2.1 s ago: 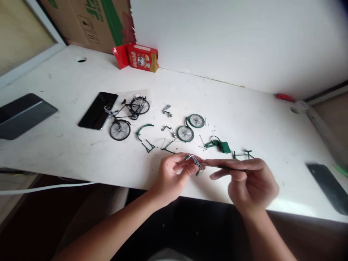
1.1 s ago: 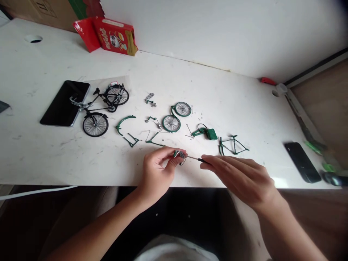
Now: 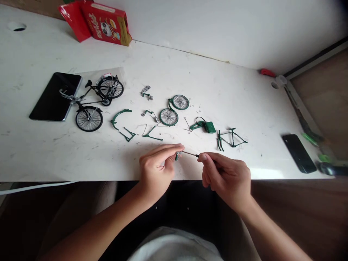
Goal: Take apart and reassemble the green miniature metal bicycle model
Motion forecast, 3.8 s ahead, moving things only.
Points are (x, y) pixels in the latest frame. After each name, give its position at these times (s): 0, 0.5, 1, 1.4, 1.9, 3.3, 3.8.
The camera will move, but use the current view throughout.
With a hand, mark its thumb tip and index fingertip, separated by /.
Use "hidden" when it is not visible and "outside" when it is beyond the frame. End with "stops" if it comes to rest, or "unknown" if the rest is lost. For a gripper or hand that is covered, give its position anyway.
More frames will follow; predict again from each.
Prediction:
miniature silver handlebar with green grips: (178, 154) (177, 146) (180, 147) (182, 148) (185, 146) (188, 149) (189, 149)
small black-handled screwdriver: (199, 156) (210, 148) (222, 142) (226, 149) (234, 145) (231, 135) (230, 136)
left hand: (174, 151)/(188, 146) (183, 148)/(181, 143) (186, 151)/(183, 145) (186, 152)/(187, 143) (184, 155)/(189, 140) (186, 149)/(191, 145) (187, 151)/(192, 145)
right hand: (201, 157)/(198, 163) (214, 149)/(207, 157) (191, 147)/(213, 151) (194, 146)/(218, 155) (196, 145)/(222, 151) (196, 144)/(219, 146) (196, 143)/(218, 145)

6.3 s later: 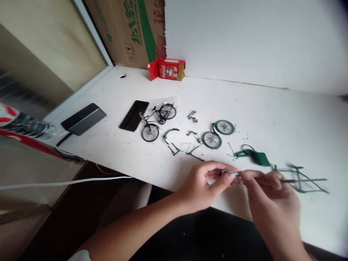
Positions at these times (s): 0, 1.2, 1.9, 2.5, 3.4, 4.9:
miniature silver handlebar with green grips: (231, 173) (237, 182) (240, 183) (238, 182) (235, 180) (242, 194)
small black-handled screwdriver: (296, 181) (313, 203) (318, 202) (311, 199) (300, 194) (273, 198)
left hand: (238, 177)/(238, 171) (238, 182)/(239, 180) (239, 186)/(247, 184) (238, 183)/(242, 183) (236, 182)/(242, 182) (234, 189)/(243, 195)
right hand: (242, 170)/(268, 185) (247, 182)/(284, 201) (250, 181)/(286, 200) (248, 181)/(281, 198) (246, 180)/(277, 195) (268, 196)/(265, 193)

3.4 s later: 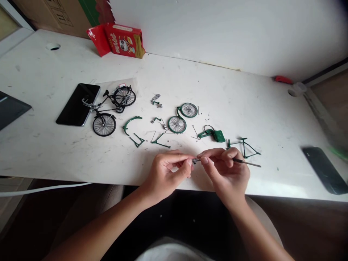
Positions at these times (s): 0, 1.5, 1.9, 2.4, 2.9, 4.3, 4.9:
miniature silver handlebar with green grips: (195, 160) (201, 171) (200, 171) (195, 161) (188, 154) (198, 160) (194, 160)
small black-handled screwdriver: (242, 162) (222, 171) (221, 172) (206, 170) (199, 165) (229, 150) (238, 152)
left hand: (195, 163)/(201, 160) (195, 169)/(202, 172) (194, 170)/(203, 174) (188, 161)/(196, 159) (182, 160)/(191, 155) (194, 159)/(197, 158) (200, 169)/(200, 158)
right hand: (204, 158)/(227, 166) (219, 170)/(216, 168) (219, 170)/(215, 170) (213, 182)/(207, 172) (206, 176)/(198, 165) (228, 156)/(219, 167) (203, 159)/(230, 166)

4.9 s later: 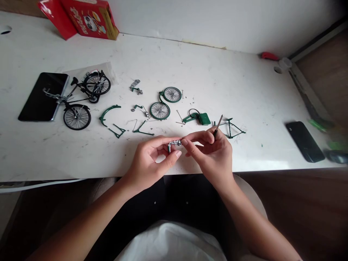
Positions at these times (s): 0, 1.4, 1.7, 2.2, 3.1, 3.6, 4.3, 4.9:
miniature silver handlebar with green grips: (175, 144) (171, 142) (168, 141) (156, 127) (157, 132) (164, 138) (165, 142) (166, 148)
small black-handled screwdriver: (217, 128) (228, 124) (210, 127) (198, 114) (181, 118) (188, 132) (185, 138) (188, 155)
left hand: (181, 152)/(182, 140) (177, 145)/(176, 140) (174, 143)/(175, 138) (162, 129)/(166, 127) (164, 133)/(173, 134) (174, 140)/(178, 139) (174, 146)/(176, 143) (176, 151)/(174, 156)
right hand: (183, 141)/(211, 145) (193, 131)/(220, 134) (189, 135)/(210, 139) (184, 112)/(186, 112) (182, 112)/(187, 110) (194, 129)/(195, 129) (194, 138)/(192, 135) (196, 179)/(187, 170)

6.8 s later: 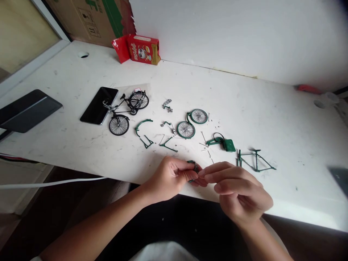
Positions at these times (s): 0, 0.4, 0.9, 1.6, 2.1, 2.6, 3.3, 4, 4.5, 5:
miniature silver handlebar with green grips: (195, 168) (194, 164) (193, 166) (198, 176) (197, 176) (198, 171) (196, 170) (195, 167) stops
small black-handled screwdriver: hidden (216, 172) (204, 175) (214, 180) (217, 181) (220, 182) (205, 178) (205, 176) (214, 179) (209, 174)
left hand: (207, 173)/(206, 180) (203, 169)/(206, 173) (202, 174)/(205, 178) (205, 181)/(209, 186) (202, 180)/(208, 187) (208, 176)/(207, 181) (205, 176)/(207, 181) (204, 173)/(205, 178) stops
right hand: (220, 182)/(212, 189) (220, 173)/(225, 168) (221, 187)/(222, 194) (230, 206)/(232, 199) (233, 203)/(232, 206) (224, 195)/(233, 183) (218, 190)/(220, 196) (220, 181)/(222, 183) (218, 181)/(230, 182) (225, 184)/(223, 180)

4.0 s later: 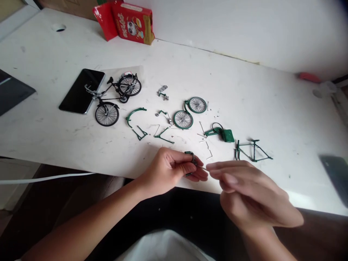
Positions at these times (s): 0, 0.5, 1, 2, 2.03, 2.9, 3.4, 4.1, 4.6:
miniature silver handlebar with green grips: (193, 159) (194, 161) (192, 158) (185, 148) (185, 148) (179, 178) (152, 141) (111, 119) (142, 139)
small black-handled screwdriver: (205, 169) (216, 173) (210, 168) hidden hidden hidden hidden hidden hidden
left hand: (204, 166)/(204, 171) (203, 166)/(206, 172) (202, 163)/(205, 167) (196, 154)/(195, 150) (196, 155)/(195, 150) (190, 175)/(185, 183) (158, 147)/(159, 140) (121, 120)/(123, 116) (152, 144)/(150, 136)
right hand: (221, 174)/(227, 178) (220, 174)/(237, 177) (227, 178)/(228, 175) (199, 155)/(195, 151) (198, 155)/(194, 152) (195, 169)/(191, 166) (197, 128)/(194, 129) (151, 134)/(150, 137) (189, 140)/(190, 149)

